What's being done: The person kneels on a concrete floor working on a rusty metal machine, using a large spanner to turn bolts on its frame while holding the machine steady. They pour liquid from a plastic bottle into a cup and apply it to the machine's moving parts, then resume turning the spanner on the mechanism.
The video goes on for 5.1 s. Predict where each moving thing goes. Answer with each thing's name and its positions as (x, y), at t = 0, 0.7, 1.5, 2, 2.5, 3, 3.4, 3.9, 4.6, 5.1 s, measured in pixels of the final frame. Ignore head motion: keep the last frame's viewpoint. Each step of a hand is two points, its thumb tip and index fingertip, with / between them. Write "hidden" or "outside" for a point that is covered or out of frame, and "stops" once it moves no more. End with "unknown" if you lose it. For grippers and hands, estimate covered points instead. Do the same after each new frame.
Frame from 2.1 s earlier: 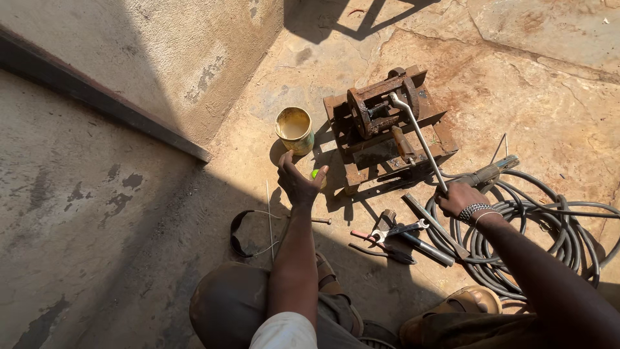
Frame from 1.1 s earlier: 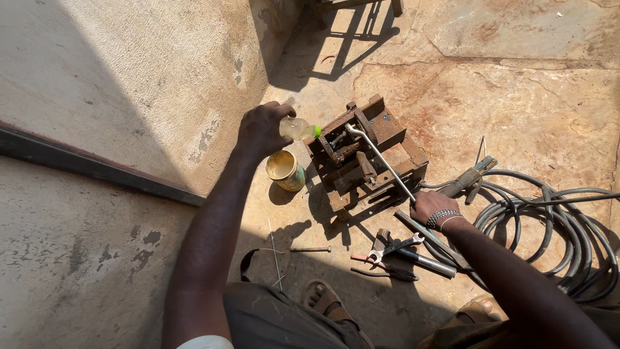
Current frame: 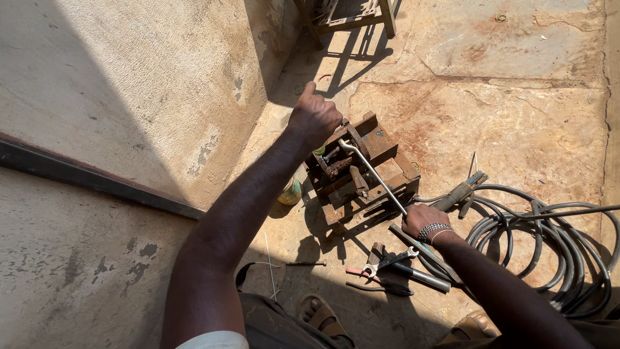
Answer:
large steel ring spanner: (379, 178) (395, 177) (415, 169) (416, 170) (416, 171) (412, 173) (409, 172) (392, 162) (413, 158) (421, 156)
clear plastic bottle with green cap: (318, 143) (288, 177) (309, 178) (310, 179) (311, 183) (304, 214) (312, 224) stops
left hand: (332, 114)/(324, 129) (291, 186)/(283, 165) (316, 188)/(304, 170) (318, 188)/(306, 172) (318, 191)/(306, 176) (314, 207)/(301, 201) (327, 222)/(306, 208) (326, 157)/(329, 154) (341, 151)/(344, 157) (336, 150)/(343, 160)
right hand: (406, 223)/(415, 222) (421, 226)/(434, 225) (434, 220)/(455, 218) (437, 222)/(452, 215) (436, 222)/(450, 212) (434, 224)/(451, 218) (433, 224)/(452, 220) (398, 196)/(406, 190) (422, 185)/(430, 185) (438, 181)/(453, 192)

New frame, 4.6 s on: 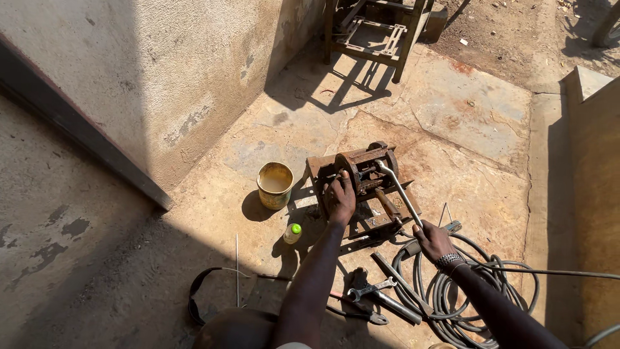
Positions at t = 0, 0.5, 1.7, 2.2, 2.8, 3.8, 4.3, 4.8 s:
large steel ring spanner: (404, 196) (413, 196) (422, 193) (430, 173) (411, 162) (415, 163) (410, 156) (393, 154)
left hand: (347, 170)/(343, 177) (348, 169)/(346, 179) (346, 173)/(349, 180) (343, 173)/(344, 189) (343, 172)/(345, 192) (345, 173)/(347, 184) (345, 167)/(339, 188) (344, 168)/(335, 176)
right hand: (410, 222)/(411, 223) (425, 221)/(432, 234) (445, 220)/(452, 222) (450, 184)/(462, 186) (434, 162)/(437, 160) (443, 161)/(450, 166) (434, 154)/(446, 153) (410, 148)/(426, 145)

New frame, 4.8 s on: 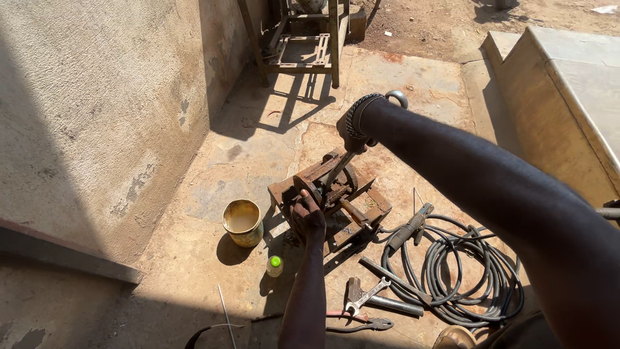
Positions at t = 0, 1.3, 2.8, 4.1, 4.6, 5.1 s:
large steel ring spanner: (342, 163) hidden hidden (348, 162) (357, 154) (363, 153)

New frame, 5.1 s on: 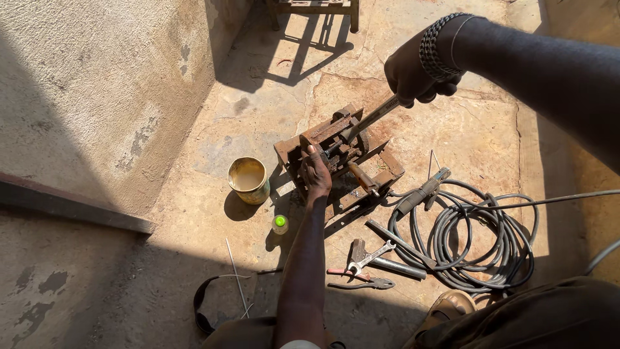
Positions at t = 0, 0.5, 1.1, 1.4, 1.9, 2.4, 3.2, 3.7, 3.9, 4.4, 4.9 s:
large steel ring spanner: (380, 111) (383, 115) (386, 131) (393, 145) (390, 163) (386, 171) (371, 178) (361, 180) (357, 180) (353, 178) (351, 174)
left hand: (310, 144)/(313, 144) (308, 147)/(299, 148) (303, 145)/(303, 145) (302, 146)/(294, 148) (302, 144)/(304, 161) (305, 147)/(309, 165) (303, 147)/(309, 159) (299, 148)/(307, 158) (295, 150)/(303, 158) (295, 148)/(300, 163) (254, 222)/(246, 211)
right hand: (411, 102)/(423, 98) (415, 102)/(435, 107) (425, 134)/(435, 136) (425, 163)/(434, 159) (425, 196)/(435, 192) (421, 215)/(423, 206) (395, 228)/(400, 214) (388, 222)/(383, 207) (389, 224)/(379, 206) (366, 215)/(370, 208) (362, 205)/(363, 203)

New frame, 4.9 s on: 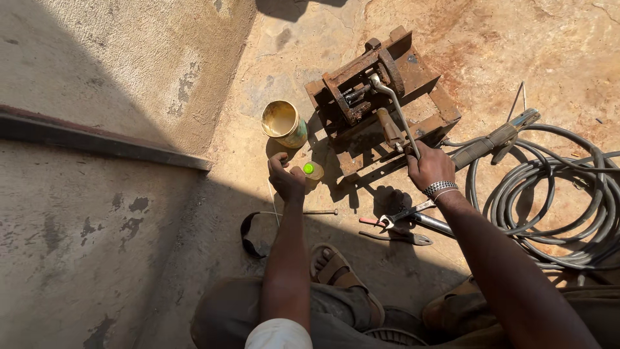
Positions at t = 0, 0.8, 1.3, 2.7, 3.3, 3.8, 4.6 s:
large steel ring spanner: (401, 116) (387, 139) (385, 135) (380, 118) (382, 117) (403, 108) (428, 94)
clear plastic bottle with green cap: (312, 172) (299, 154) (301, 104) (354, 73) (341, 72) (308, 122) (321, 118)
left hand: (293, 167)/(284, 155) (303, 171)/(300, 152) (284, 129)/(288, 93) (353, 60)/(339, 50) (335, 54)/(322, 57) (314, 133)/(305, 108) (326, 131)/(316, 108)
right hand: (410, 154)/(412, 152) (399, 175)/(403, 167) (396, 170)/(400, 162) (393, 156)/(397, 145) (392, 153)/(396, 144) (410, 146)/(413, 134) (428, 136)/(435, 128)

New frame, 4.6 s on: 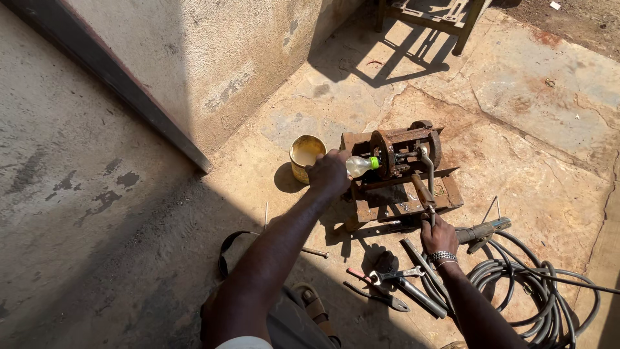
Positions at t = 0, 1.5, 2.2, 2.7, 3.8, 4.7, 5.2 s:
large steel ring spanner: (431, 181) (424, 184) (424, 188) (419, 186) (465, 176) (465, 152) (458, 149)
clear plastic bottle with green cap: (355, 167) (333, 167) (311, 211) stops
left hand: (349, 179)/(347, 157) (334, 180)/(328, 158) (315, 209)/(306, 193) (346, 165)/(342, 155) (388, 153)/(384, 161) (391, 153)/(386, 159) (390, 145)/(374, 139)
right hand: (423, 215)/(428, 210) (418, 215)/(423, 209) (418, 219)/(422, 209) (412, 213)/(416, 210) (484, 195)/(486, 210) (494, 163)/(498, 165) (484, 155)/(490, 160)

